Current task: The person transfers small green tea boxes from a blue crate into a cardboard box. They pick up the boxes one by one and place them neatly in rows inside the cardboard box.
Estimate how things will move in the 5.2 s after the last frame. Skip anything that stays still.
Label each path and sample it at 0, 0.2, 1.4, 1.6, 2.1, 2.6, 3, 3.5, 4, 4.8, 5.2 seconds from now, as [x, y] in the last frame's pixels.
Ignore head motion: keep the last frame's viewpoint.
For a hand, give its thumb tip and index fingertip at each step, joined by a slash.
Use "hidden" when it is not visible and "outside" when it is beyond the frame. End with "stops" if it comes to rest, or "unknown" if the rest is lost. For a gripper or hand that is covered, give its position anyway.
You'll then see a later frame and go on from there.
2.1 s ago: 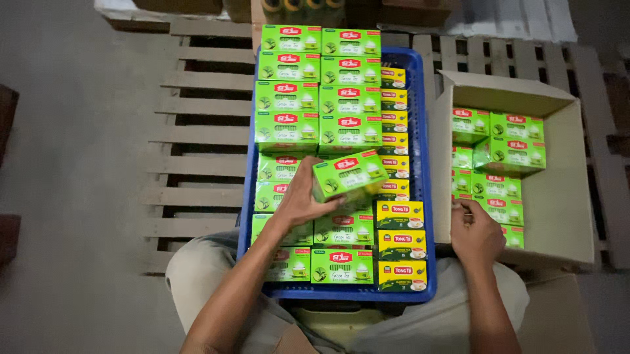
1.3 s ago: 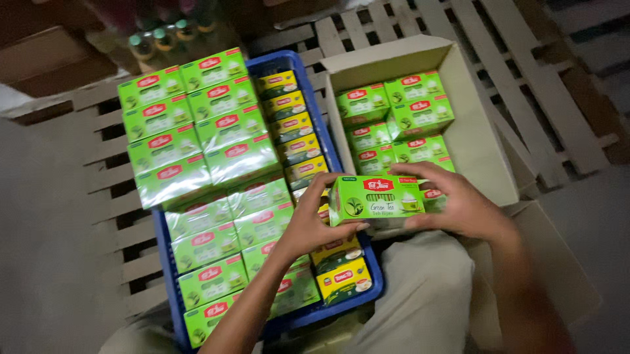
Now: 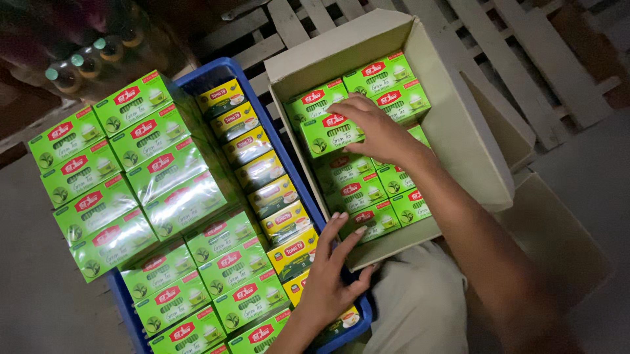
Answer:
green tea box: [113, 244] [113, 244] [113, 244] [113, 244] [113, 244] [113, 244] [113, 244] [113, 244] [113, 244] [118, 243] [68, 293]
left hand: [372, 265]/[362, 231] [372, 265]/[369, 232] [377, 267]/[369, 242] [379, 265]/[371, 244] [376, 266]/[369, 247] [375, 269]/[361, 262] [375, 270]/[359, 265] [308, 323]/[308, 302] [111, 292]/[52, 270] [128, 268]/[69, 247] [79, 308]/[38, 300]
right hand: [348, 151]/[329, 112] [346, 150]/[325, 117] [370, 145]/[367, 88] [371, 145]/[366, 88] [363, 150]/[364, 90] [361, 152]/[370, 84] [367, 155]/[374, 80] [348, 224]/[333, 202] [356, 208]/[351, 199] [365, 196]/[359, 185] [351, 205]/[347, 196]

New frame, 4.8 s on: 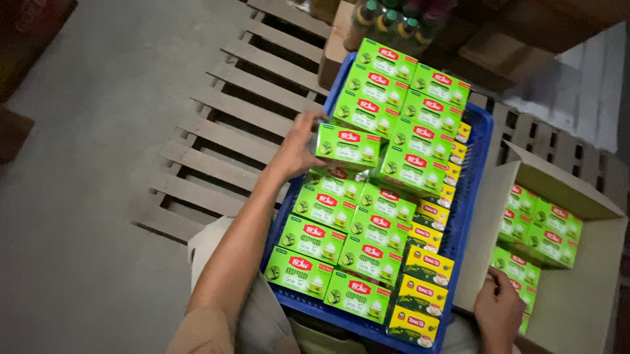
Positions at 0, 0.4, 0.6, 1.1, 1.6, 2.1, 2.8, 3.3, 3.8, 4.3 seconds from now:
green tea box: [348, 146] [323, 147] [328, 158] [438, 274] [491, 313] [537, 279] [548, 279] [528, 269] [532, 273] [539, 273]
left hand: [336, 164]/[327, 117] [324, 162]/[302, 130] [321, 171]/[301, 137] [415, 288]/[423, 236] [463, 309]/[475, 260] [500, 333]/[505, 290] [486, 340]/[497, 324] [494, 341]/[501, 326] [487, 343]/[495, 326] [484, 343]/[493, 326]
right hand: [491, 280]/[486, 269] [489, 278]/[482, 268] [487, 281]/[482, 269] [513, 296]/[504, 283] [494, 335]/[501, 290] [536, 304]/[553, 284] [541, 299]/[560, 265] [525, 285]/[532, 259] [506, 284]/[543, 247] [524, 284]/[533, 248]

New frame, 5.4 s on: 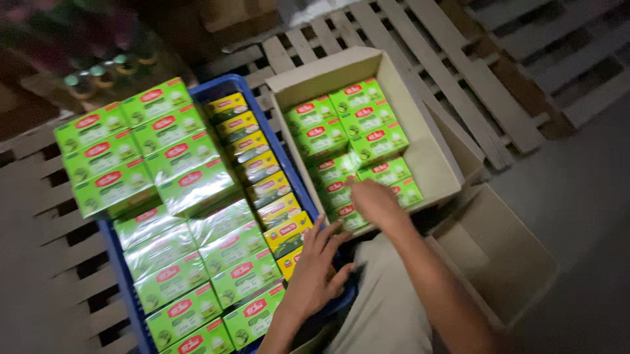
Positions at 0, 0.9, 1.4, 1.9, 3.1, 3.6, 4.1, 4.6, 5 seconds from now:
green tea box: [195, 186] [195, 186] [197, 191] [202, 203] [337, 240] [366, 201] [335, 174] [328, 163] [327, 166]
left hand: [353, 265]/[350, 237] [188, 236]/[170, 211] [201, 221]/[160, 189] [199, 226]/[170, 198] [328, 260]/[307, 218] [333, 251]/[320, 215] [358, 265]/[349, 235] stops
right hand: [360, 194]/[351, 184] [335, 211]/[329, 196] [341, 208]/[333, 196] [335, 209]/[328, 195] [352, 270]/[332, 210] [383, 198]/[373, 182] [347, 190]/[327, 156] [336, 179]/[322, 148] [339, 180]/[324, 151]

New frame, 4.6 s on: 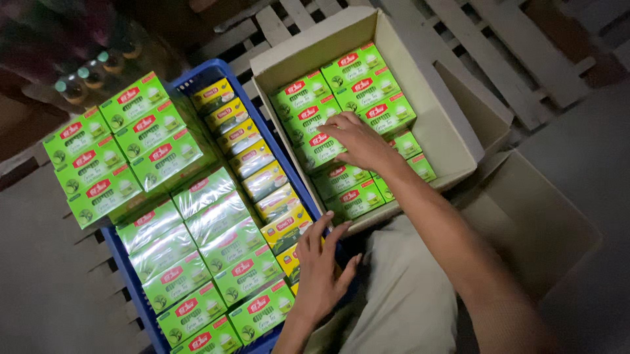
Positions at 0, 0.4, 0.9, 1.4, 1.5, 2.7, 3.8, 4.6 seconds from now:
green tea box: [103, 197] [103, 197] [103, 197] [103, 197] [103, 197] [103, 197] [115, 194] [92, 218]
left hand: [359, 255]/[349, 226] [357, 253]/[348, 228] [357, 256]/[349, 231] [352, 252]/[348, 231] [353, 253]/[348, 230] [316, 296]/[316, 256] [131, 213]/[57, 193] [100, 231]/[68, 228]
right hand: [338, 160]/[318, 129] [340, 162]/[321, 132] [330, 176]/[317, 126] [341, 165]/[336, 110] [342, 165]/[337, 110] [320, 178]/[323, 149] [337, 172]/[341, 153] [331, 174]/[335, 168]

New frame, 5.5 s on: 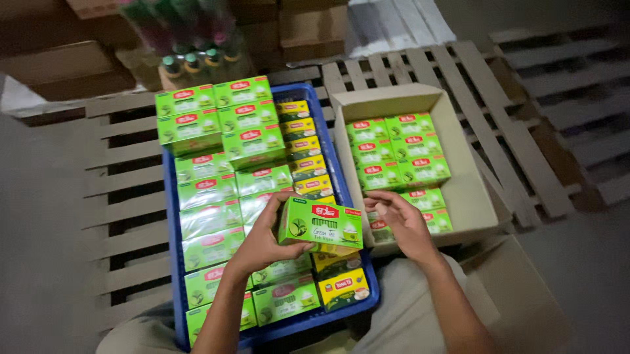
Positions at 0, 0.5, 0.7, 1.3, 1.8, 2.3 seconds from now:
green tea box: [321, 224] [354, 233] [360, 231] [430, 200] [420, 196] [420, 196]
left hand: [312, 249]/[300, 200] [338, 253]/[330, 208] [339, 241]/[326, 195] [404, 267]/[407, 244] stops
right hand: [378, 207]/[369, 194] [360, 263]/[357, 211] [372, 245]/[366, 207] [440, 219]/[437, 183] [434, 209]/[424, 180] [436, 197]/[433, 188]

